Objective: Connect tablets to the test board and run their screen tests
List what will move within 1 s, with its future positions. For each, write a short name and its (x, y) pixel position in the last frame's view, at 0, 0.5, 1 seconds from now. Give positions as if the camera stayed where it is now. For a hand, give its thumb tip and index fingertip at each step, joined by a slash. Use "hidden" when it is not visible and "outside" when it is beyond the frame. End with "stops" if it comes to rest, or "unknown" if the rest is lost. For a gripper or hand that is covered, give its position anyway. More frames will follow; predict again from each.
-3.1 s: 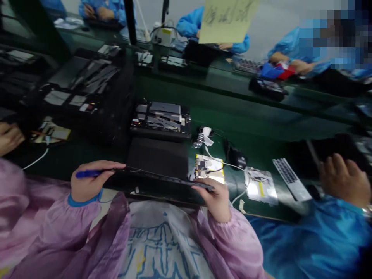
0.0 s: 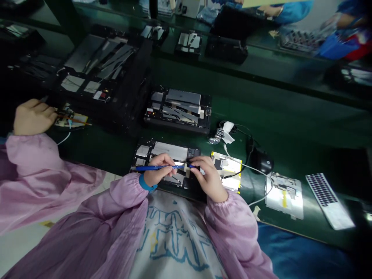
blue pen: (161, 167) (155, 177) (112, 158)
left hand: (174, 167)/(171, 167) (167, 176)/(166, 176) (117, 151)/(121, 154)
right hand: (191, 167)/(189, 166) (182, 175)/(181, 169) (196, 168)/(206, 149)

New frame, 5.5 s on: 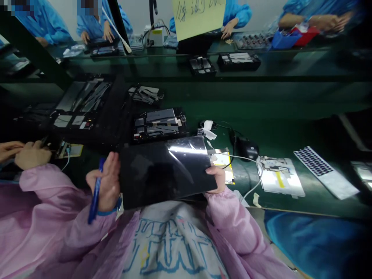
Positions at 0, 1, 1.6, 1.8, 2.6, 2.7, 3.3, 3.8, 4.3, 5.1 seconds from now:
black tablet screen assembly: (166, 170) (169, 159) stops
blue pen: (96, 190) (192, 172) (204, 165) (203, 165) (204, 166) (204, 166) (204, 166) (214, 176) (203, 174) (203, 173)
left hand: (116, 172)/(115, 166) (199, 168)/(196, 164) (206, 162)/(206, 157) (203, 162)/(204, 158) (204, 163)/(205, 161) (205, 162)/(205, 160) (205, 162)/(206, 160) (214, 169)/(215, 169) (205, 165)/(204, 168) (203, 167)/(205, 169)
right hand: (203, 159)/(191, 165) (211, 165)/(209, 163) (205, 172)/(204, 163) (206, 174)/(206, 164) (207, 175)/(207, 165) (207, 175)/(207, 165) (207, 174)/(204, 165) (214, 169)/(213, 170) (216, 173)/(213, 167) (212, 175)/(208, 168)

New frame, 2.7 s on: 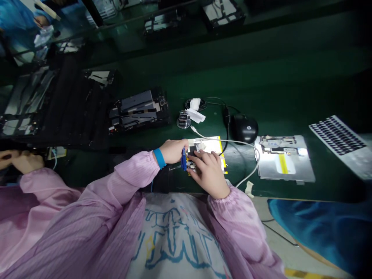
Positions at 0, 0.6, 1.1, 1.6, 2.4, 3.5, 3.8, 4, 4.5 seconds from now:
black tablet screen assembly: (133, 155) (133, 155) (133, 155) (133, 155) (133, 155) (133, 155) (120, 181) (121, 182) (125, 183)
blue pen: (184, 159) (184, 159) (192, 171) (181, 168) (182, 168) (108, 164) (95, 165) (95, 164) (99, 167)
yellow-edged test board: (206, 156) (207, 155) (205, 155) (205, 156) (204, 156) (201, 159) (201, 160) (192, 164) (187, 168)
left hand: (185, 154)/(186, 152) (186, 154)/(186, 152) (192, 163)/(193, 163) (183, 158)/(183, 161) (182, 160)/(184, 163) (114, 160)/(107, 160) (105, 158)/(100, 159) (105, 155)/(103, 158) (108, 157)/(105, 160)
right hand: (188, 168)/(188, 157) (188, 167)/(186, 156) (194, 161)/(193, 162) (197, 166)/(194, 159) (194, 168)/(190, 160) (191, 156)/(196, 145) (191, 157)/(197, 147) (183, 159)/(191, 146) (145, 178)/(145, 161)

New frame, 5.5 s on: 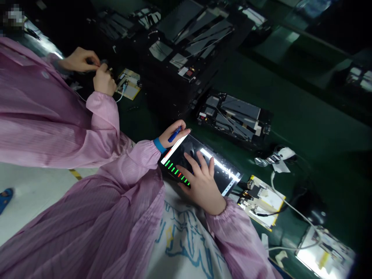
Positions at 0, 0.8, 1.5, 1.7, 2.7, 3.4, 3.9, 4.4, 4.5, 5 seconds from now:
black tablet screen assembly: (199, 170) (199, 169) (198, 169) (200, 167) (203, 170) (202, 174) (201, 176) (200, 180) stops
blue pen: (176, 134) (174, 134) (170, 129) (171, 129) (173, 130) (172, 132) (171, 134) (170, 138) (170, 139) (171, 141)
clear protective film: hidden hidden (196, 166) (201, 164) (247, 214) hidden hidden hidden hidden (193, 173)
left hand: (192, 131)/(182, 132) (191, 129)/(182, 131) (185, 121)/(181, 128) (187, 122)/(181, 127) (188, 130)/(181, 128) (186, 130)/(179, 130) (189, 132)/(179, 132) (188, 144)/(178, 135) (187, 148)/(178, 136) (187, 149)/(178, 137)
right hand: (181, 181)/(177, 168) (186, 177)/(193, 158) (192, 138)/(189, 139) (208, 159)/(207, 162) (309, 216)/(315, 215) (186, 238)/(180, 196) (211, 212)/(208, 190) (205, 181)/(207, 168) (198, 175)/(200, 160) (198, 165)/(195, 166)

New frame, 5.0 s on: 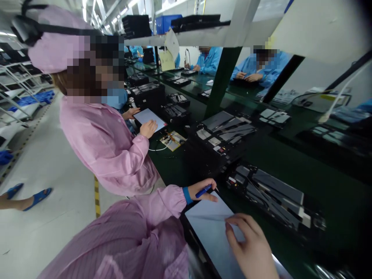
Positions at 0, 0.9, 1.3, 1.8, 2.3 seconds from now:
black tablet screen assembly: (228, 242) (233, 233) (231, 234) (235, 238) (234, 233)
blue pen: (204, 191) (209, 183) (211, 184) (211, 184) (211, 180)
clear protective film: (224, 232) outside outside hidden hidden
left hand: (219, 204)/(211, 189) (226, 194)/(217, 183) (227, 193)/(218, 183) (227, 189)/(218, 184) (226, 184)/(218, 181)
right hand: (229, 225)/(226, 225) outside outside (264, 274)/(260, 257) outside/(197, 251)

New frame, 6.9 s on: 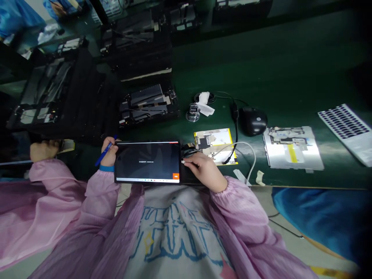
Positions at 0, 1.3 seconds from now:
white USB cable: (241, 143) (228, 147)

